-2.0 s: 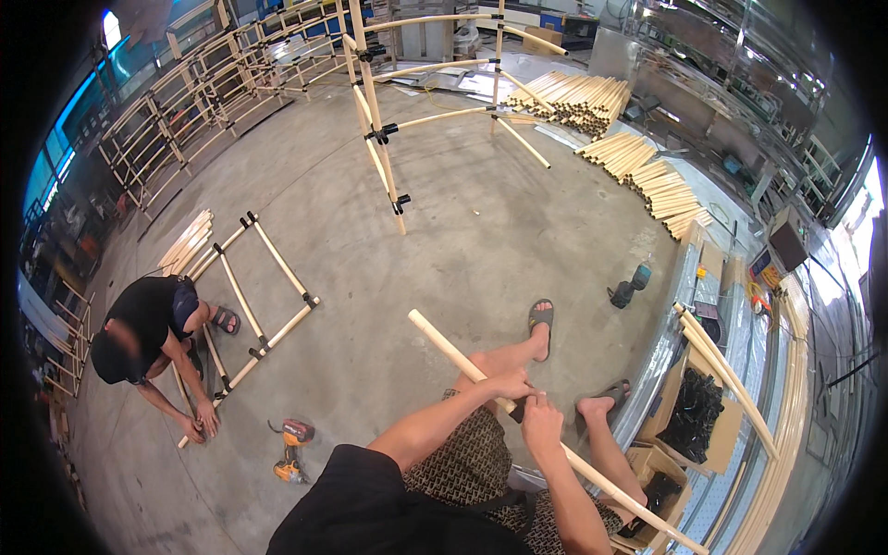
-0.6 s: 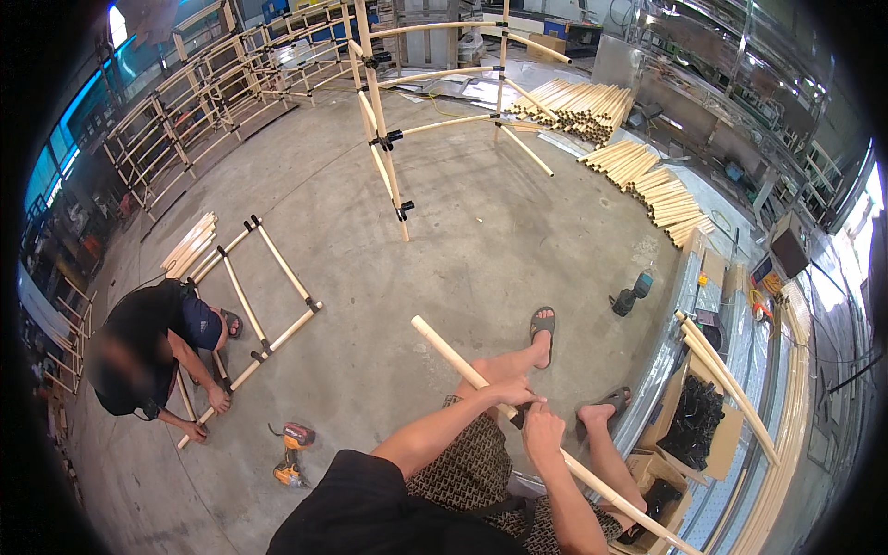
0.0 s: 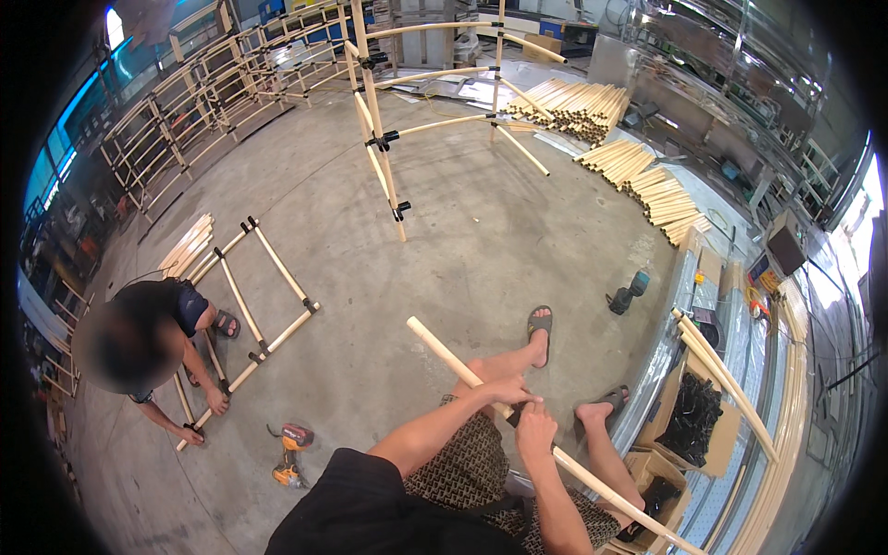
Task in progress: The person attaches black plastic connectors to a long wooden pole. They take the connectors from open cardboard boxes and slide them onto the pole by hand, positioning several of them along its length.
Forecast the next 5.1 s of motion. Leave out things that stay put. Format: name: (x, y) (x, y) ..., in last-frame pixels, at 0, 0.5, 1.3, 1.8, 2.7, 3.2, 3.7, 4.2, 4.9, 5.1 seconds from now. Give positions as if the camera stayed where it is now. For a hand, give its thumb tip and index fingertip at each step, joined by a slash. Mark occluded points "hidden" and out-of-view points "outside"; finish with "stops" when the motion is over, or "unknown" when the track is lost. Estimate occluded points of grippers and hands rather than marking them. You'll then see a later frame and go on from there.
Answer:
long wooden pole: (562, 456) (537, 440) (588, 484) (620, 481) (637, 477) (614, 469) (598, 441) (603, 432) stops
black plastic connector: (516, 415) (516, 416) hidden hidden (510, 374) (513, 378) (520, 381) (529, 379) hidden hidden
black plastic cross connector: hidden hidden hidden hidden hidden hidden hidden (637, 374) (558, 359) (554, 359)
left hand: (539, 402)/(525, 401) (528, 398)/(528, 397) (506, 386)/(510, 385) (507, 367)/(510, 367) (536, 361)/(521, 365) (534, 362)/(522, 361) (537, 346)/(512, 367) (551, 355)/(538, 363) (550, 378)/(551, 342) (548, 377)/(547, 346)
right hand: (526, 415)/(529, 411) (527, 417)/(527, 413) (498, 406)/(500, 403) (497, 390)/(500, 389) (569, 425)/(573, 418) (680, 433)/(685, 437) (695, 429)/(697, 434) (655, 387)/(650, 388) (568, 372)/(563, 373) (557, 371)/(553, 370)

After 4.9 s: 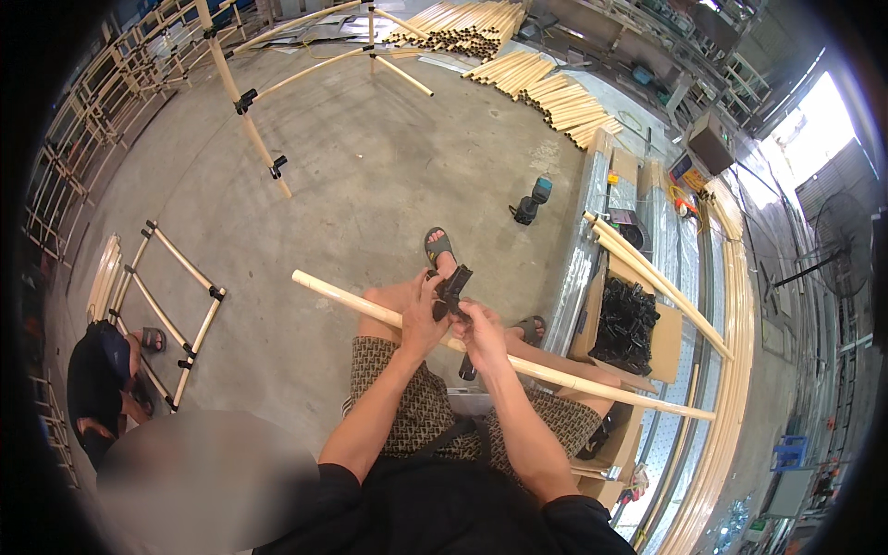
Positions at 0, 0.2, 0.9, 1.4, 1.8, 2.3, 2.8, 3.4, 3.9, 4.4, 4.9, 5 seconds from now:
long wooden pole: (516, 365) (516, 365) (521, 363) (507, 361) (505, 358) (505, 359) (519, 367) (528, 384) (528, 401) (540, 412) (513, 390) (513, 390)
black plastic connector: hidden hidden (429, 317) (429, 321) (428, 320) (425, 320) (425, 319) (447, 354) (440, 335) (417, 334) stops
black plastic cross connector: (451, 290) (447, 290) (313, 243) (281, 281) (299, 272) (300, 274) (296, 273) (258, 252) (318, 282) (316, 307) (291, 264) (295, 262)
left hand: (448, 311)/(438, 273) (446, 310)/(436, 277) (312, 254)/(298, 253) (277, 263)/(279, 278) (290, 254)/(289, 265) (305, 295)/(294, 267) (313, 289)/(308, 266) (294, 277)/(284, 254) (439, 340)/(440, 318) (425, 334)/(415, 318) (421, 331)/(408, 315) (420, 331)/(406, 316)
right hand: (463, 303)/(459, 304) (450, 305)/(447, 303) (497, 364)/(511, 357) (499, 366)/(517, 361) (499, 366)/(516, 360) (497, 365)/(516, 359) (493, 368)/(513, 360) (477, 389)/(497, 387) (488, 400)/(502, 394) (528, 437)/(540, 433) (529, 530)/(531, 527) (523, 521)/(527, 518)

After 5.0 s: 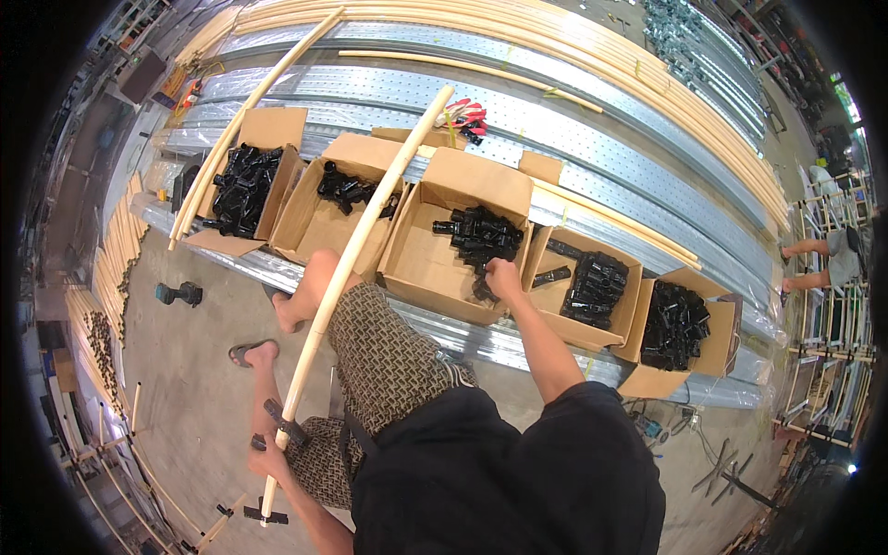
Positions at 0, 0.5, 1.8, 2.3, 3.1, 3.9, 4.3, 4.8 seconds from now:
long wooden pole: (325, 311) (340, 336) (324, 386) (327, 387) (335, 373) stops
black plastic connector: (259, 443) (260, 457) (256, 499) (249, 495) (259, 502) stops
black plastic cross connector: (265, 515) (271, 525) outside outside stops
black plastic connector: (484, 283) (496, 275) (276, 318) (290, 300) (296, 329) (286, 342) (277, 370) (279, 374)
left hand: (264, 434)/(258, 444) (261, 440)/(268, 443) (257, 485)/(262, 490) (248, 478)/(241, 482) (286, 347)/(294, 336) (290, 360)/(280, 346) (277, 371)/(270, 358) (277, 374)/(268, 364)
right hand: (492, 271)/(489, 264) (495, 279)/(496, 264) (288, 317)/(280, 314) (300, 296)/(297, 291) (284, 317)/(294, 325) (282, 362)/(272, 342) (281, 381)/(259, 366) (286, 382)/(264, 366)

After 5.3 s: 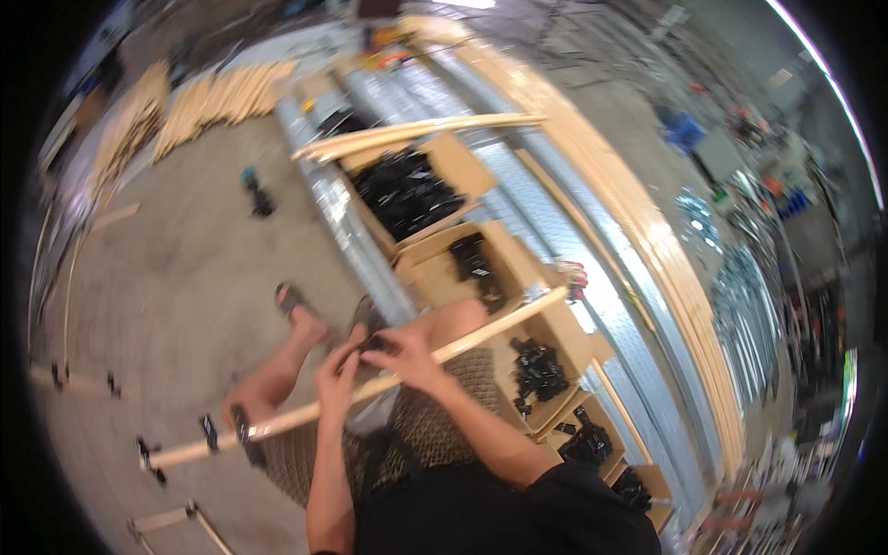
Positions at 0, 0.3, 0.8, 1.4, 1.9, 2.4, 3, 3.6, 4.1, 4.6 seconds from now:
black plastic connector: (372, 347) (348, 341) (339, 343) (357, 344) (357, 350) (355, 348) (357, 353) (378, 349) (368, 349) (355, 353)
left hand: (355, 356)/(357, 343) (333, 348)/(334, 337) (328, 346)/(329, 337) (346, 352)/(345, 344) (346, 351)/(344, 347) (345, 351)/(346, 348) (347, 349)/(348, 353) (374, 368)/(367, 346) (355, 357)/(355, 342) (346, 355)/(347, 338)
right hand: (367, 354)/(368, 339) (347, 347)/(351, 336) (346, 335)/(351, 334) (363, 331)/(367, 350) (363, 346)/(363, 352) (364, 350)/(363, 355) (367, 353)/(364, 349) (383, 356)/(378, 336) (366, 365)/(369, 338) (353, 367)/(356, 342)

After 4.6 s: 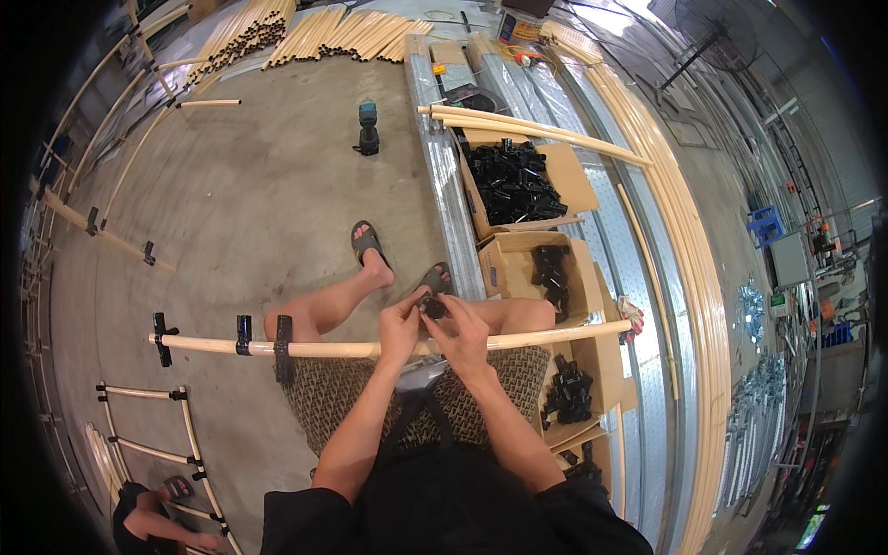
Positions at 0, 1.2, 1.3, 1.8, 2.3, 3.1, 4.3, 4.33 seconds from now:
long wooden pole: (394, 348) (436, 346) (434, 346) (432, 347) (402, 348) (401, 331) (381, 335) (381, 335)
black plastic cross connector: (162, 339) (186, 338) (187, 338) (187, 338) (168, 334) (171, 353) (152, 346) (152, 347)
black plastic connector: (433, 307) (642, 329) (643, 328) (639, 320) (633, 318) (574, 294) (424, 322) (424, 323)
left hand: (419, 306)/(426, 291) (463, 343)/(447, 340) (461, 342)/(445, 342) (462, 343)/(447, 341) (466, 343)/(449, 342) (440, 316)/(437, 305) (393, 348)/(394, 333) (394, 349)/(394, 333)
right hand: (430, 317)/(444, 295) (641, 324)/(645, 326) (636, 322)/(641, 324) (629, 317)/(636, 316) (623, 316)/(634, 315) (564, 293)/(578, 291) (412, 323)/(428, 321) (412, 323)/(429, 322)

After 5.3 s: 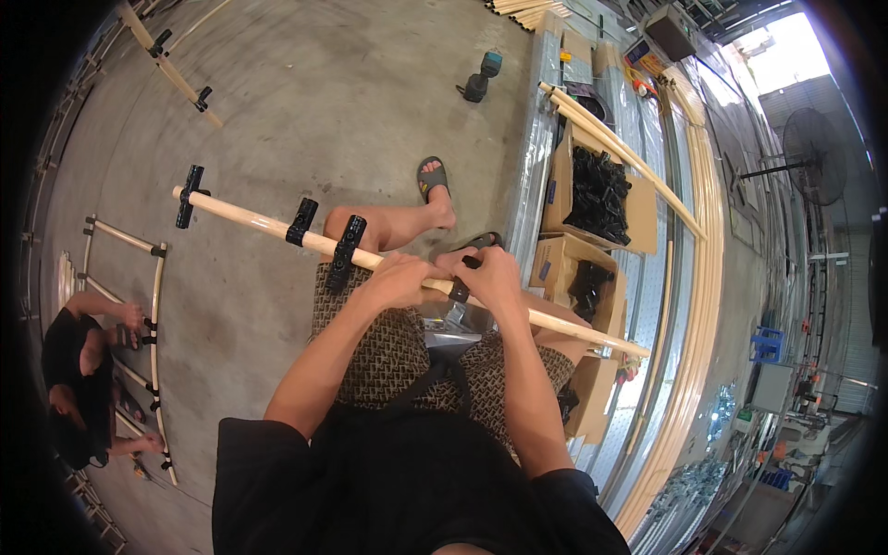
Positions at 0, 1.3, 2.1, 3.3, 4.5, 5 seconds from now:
long wooden pole: (409, 276) (418, 280) (425, 282) (427, 285) (449, 290) (454, 293)
left hand: (443, 302)/(444, 280) (440, 303)/(443, 282) (445, 295)/(439, 282) (466, 268)/(458, 271) (459, 260)/(445, 268) (456, 259)/(447, 268)
right hand: (460, 264)/(468, 262) (466, 262)/(459, 257) (464, 258)/(457, 256) (464, 288)/(469, 277) (449, 282)/(459, 273) (447, 288)/(461, 275)

